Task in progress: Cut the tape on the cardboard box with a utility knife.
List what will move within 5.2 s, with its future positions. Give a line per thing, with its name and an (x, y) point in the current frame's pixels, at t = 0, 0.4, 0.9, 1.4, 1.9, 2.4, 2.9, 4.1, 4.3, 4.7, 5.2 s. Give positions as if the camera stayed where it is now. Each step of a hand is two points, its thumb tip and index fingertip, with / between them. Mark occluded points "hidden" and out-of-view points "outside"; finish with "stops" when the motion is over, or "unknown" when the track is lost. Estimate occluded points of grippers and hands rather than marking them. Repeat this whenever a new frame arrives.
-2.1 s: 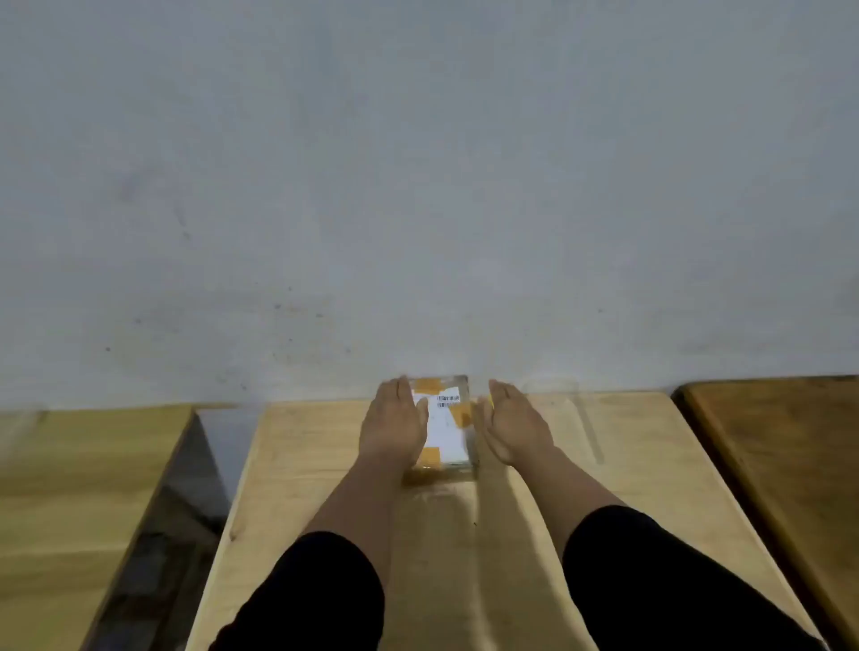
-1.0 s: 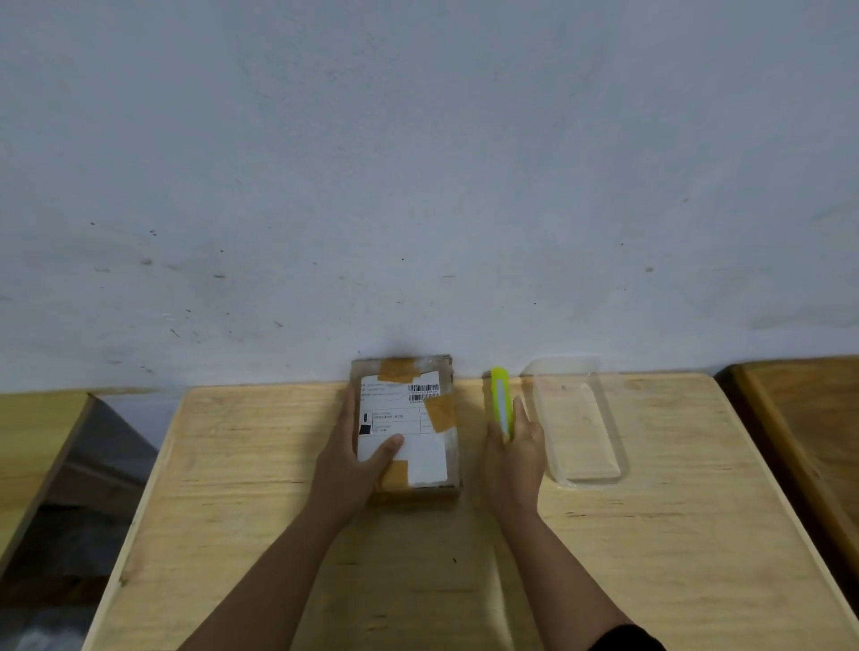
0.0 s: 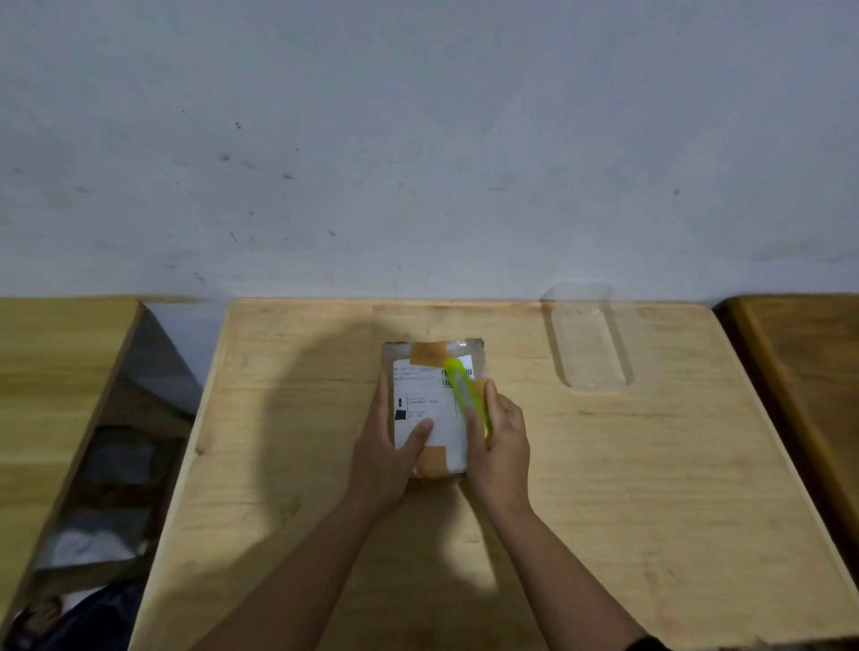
cardboard box: (432, 407) (438, 475) (443, 476) (443, 477) (445, 475) (448, 473) (448, 473) (449, 478) stops
yellow-green utility knife: (466, 392) (470, 465) (495, 412) (475, 400) (475, 375) (450, 365) (451, 366) (499, 371) (506, 372) (505, 427) (492, 578)
left hand: (430, 416)/(391, 368) (434, 486)/(381, 427) (427, 453)/(375, 401) (427, 452)/(375, 399) (428, 452)/(376, 400) (424, 451)/(375, 401) (425, 449)/(374, 398) (426, 449)/(380, 399) (427, 452)/(381, 400) (430, 452)/(385, 400) (419, 458)/(385, 406)
right hand: (470, 404)/(492, 374) (470, 485)/(498, 439) (490, 436)/(475, 407) (487, 417)/(477, 427) (484, 376)/(468, 371) (460, 361)/(449, 361) (459, 365)/(448, 359) (512, 374)/(499, 368) (518, 373)/(506, 372) (523, 435)/(503, 428) (508, 582)/(482, 562)

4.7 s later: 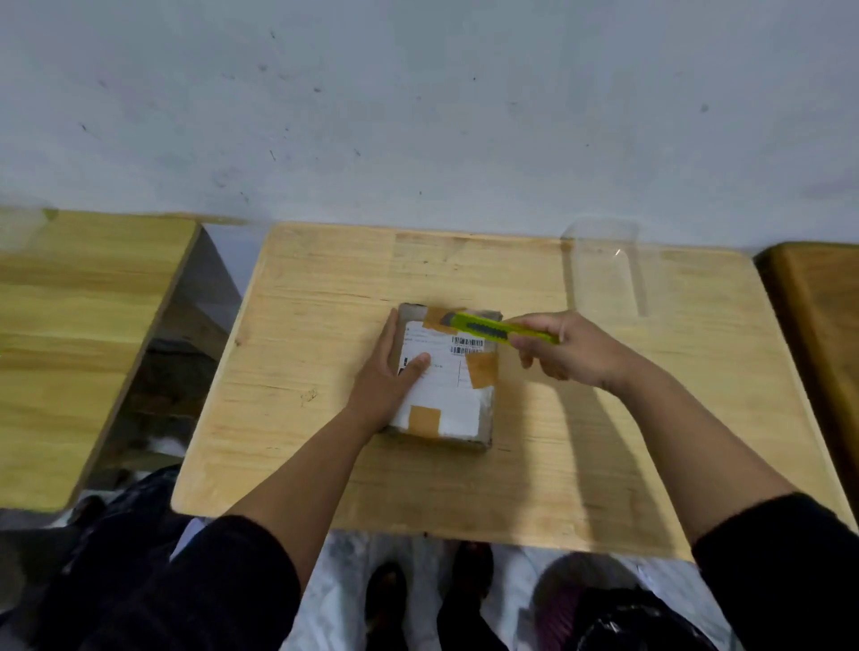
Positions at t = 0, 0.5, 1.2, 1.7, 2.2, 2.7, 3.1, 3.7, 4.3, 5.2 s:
yellow-green utility knife: (498, 329) (470, 446) (468, 429) (493, 431) (529, 385) (525, 382) (530, 385) (523, 418) (506, 381) (545, 314)
right hand: (513, 336)/(496, 331) (484, 457)/(459, 431) (481, 437)/(450, 415) (510, 440)/(475, 423) (535, 398)/(533, 366) (534, 393)/(531, 362) (537, 395)/(533, 365) (528, 427)/(519, 397) (511, 399)/(513, 370) (540, 339)/(557, 323)

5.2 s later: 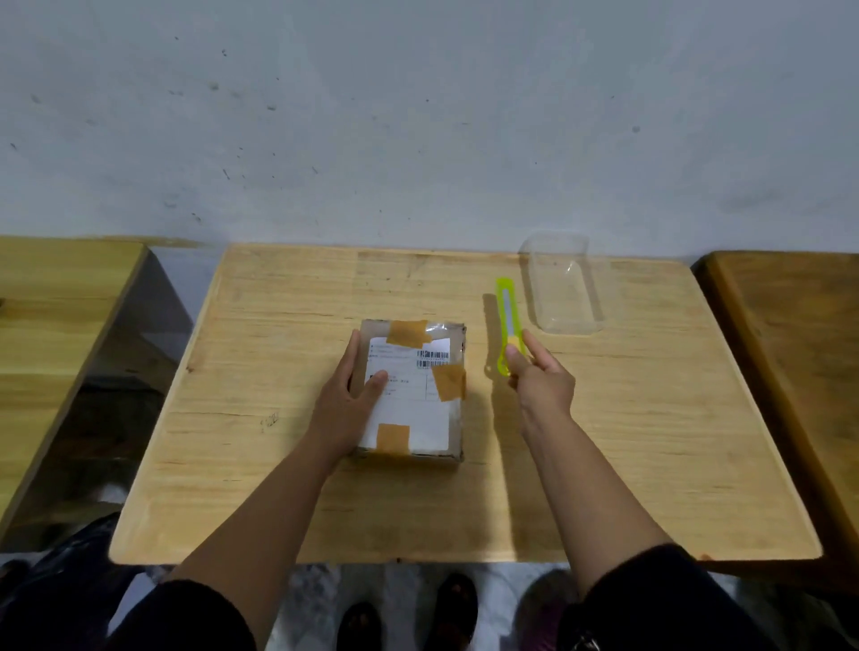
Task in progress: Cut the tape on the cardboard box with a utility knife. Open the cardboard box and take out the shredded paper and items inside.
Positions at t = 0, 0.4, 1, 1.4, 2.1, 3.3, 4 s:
cardboard box: (409, 391) (412, 392) (410, 390) (400, 347) (390, 351) (400, 336) (403, 335)
yellow-green utility knife: (509, 323) (493, 280) stops
left hand: (384, 369)/(355, 328) (384, 368)/(354, 327) (426, 457)/(365, 368) (330, 358)/(315, 331) (378, 392)/(340, 339) (377, 381)/(320, 317) (373, 372)/(341, 310)
right hand: (505, 347)/(520, 332) (497, 297)/(506, 289) (459, 323)/(444, 314) (453, 385)/(462, 342) (444, 363)/(437, 363) (459, 296)/(459, 271) (449, 354)/(464, 339)

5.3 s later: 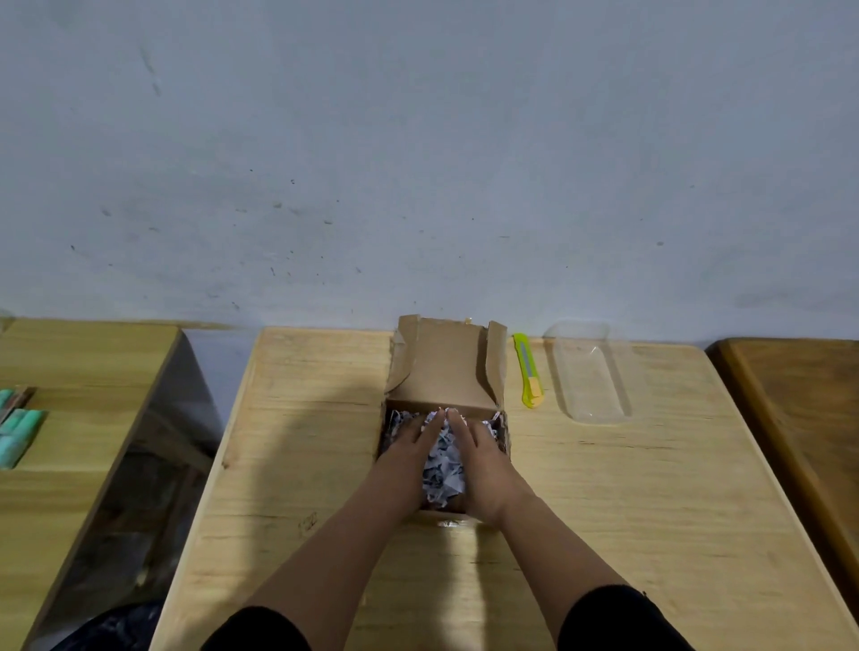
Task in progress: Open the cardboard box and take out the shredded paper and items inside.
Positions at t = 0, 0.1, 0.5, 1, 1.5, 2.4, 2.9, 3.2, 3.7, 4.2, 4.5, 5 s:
bunch of white shredded paper: (444, 460) (443, 460) (441, 460) (440, 461) (446, 445) (580, 426) (656, 513) (639, 524) (653, 533) (663, 532) (640, 524) (648, 529)
left hand: (438, 479)/(440, 403) (438, 475)/(440, 402) (436, 460)/(439, 409) (443, 478)/(436, 419) (436, 441)/(445, 404) (562, 434)/(570, 373) (643, 506)/(627, 471) (628, 536)/(603, 470) (637, 528)/(625, 486) (642, 514)/(624, 476) (602, 492)/(595, 463) (659, 553)/(599, 475)
right hand: (441, 494)/(450, 404) (448, 488)/(448, 402) (453, 477)/(445, 407) (422, 475)/(432, 430) (438, 470)/(438, 420) (557, 463)/(568, 383) (639, 544)/(620, 486) (637, 552)/(621, 482) (646, 523)/(635, 497) (661, 496)/(647, 465) (674, 474)/(658, 454) (664, 582)/(670, 487)

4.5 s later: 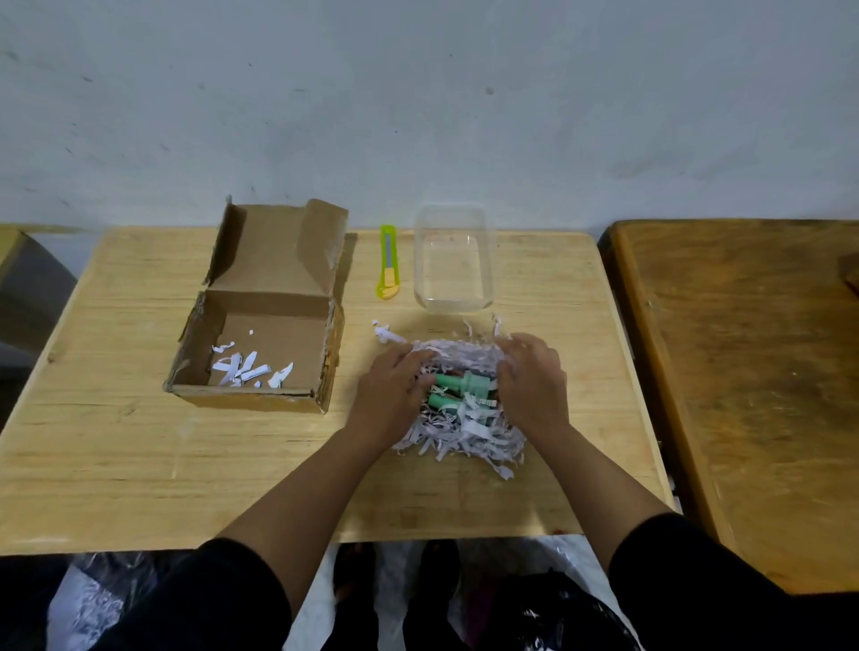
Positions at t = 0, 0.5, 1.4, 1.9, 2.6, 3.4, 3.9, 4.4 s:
left hand: (428, 375)/(430, 350) (452, 424)/(430, 360) (439, 388)/(451, 374) (405, 370)/(416, 363) (423, 375)/(437, 359) (446, 403)/(430, 364) (461, 421)/(421, 351) (450, 424)/(410, 346)
right hand: (504, 356)/(496, 339) (470, 453)/(500, 369) (476, 387)/(482, 365) (478, 388)/(489, 361) (492, 380)/(465, 360) (476, 411)/(492, 378) (470, 423)/(501, 366) (477, 391)/(487, 362)

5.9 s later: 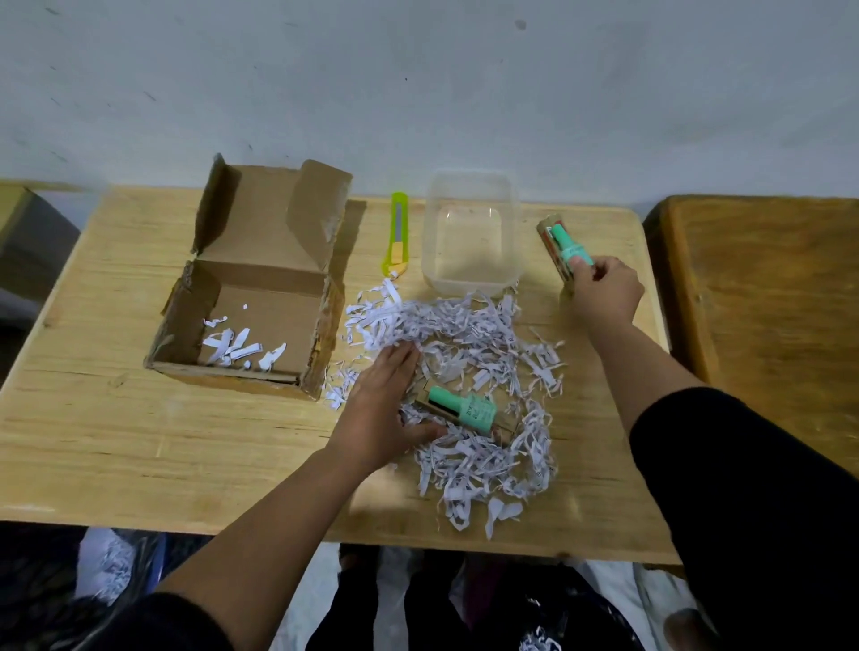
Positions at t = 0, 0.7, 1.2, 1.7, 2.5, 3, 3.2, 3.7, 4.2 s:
mint green stapler: (464, 411) (465, 408) (481, 376) (546, 315) (481, 341) (584, 278) (574, 275) (565, 273) (565, 275)
left hand: (446, 423)/(416, 337) (448, 421)/(416, 338) (447, 420)/(413, 336) (447, 421)/(413, 337) (458, 404)/(458, 388) (454, 407)/(451, 364) (439, 399)/(434, 360) (433, 389)/(429, 350) (426, 439)/(404, 324)
right hand: (581, 256)/(594, 256) (469, 426)/(479, 394) (483, 406)/(497, 368) (542, 343)/(560, 321) (482, 360)/(498, 343) (579, 291)/(598, 285) (571, 283)/(593, 276) (562, 283)/(600, 262) (486, 508)/(529, 369)

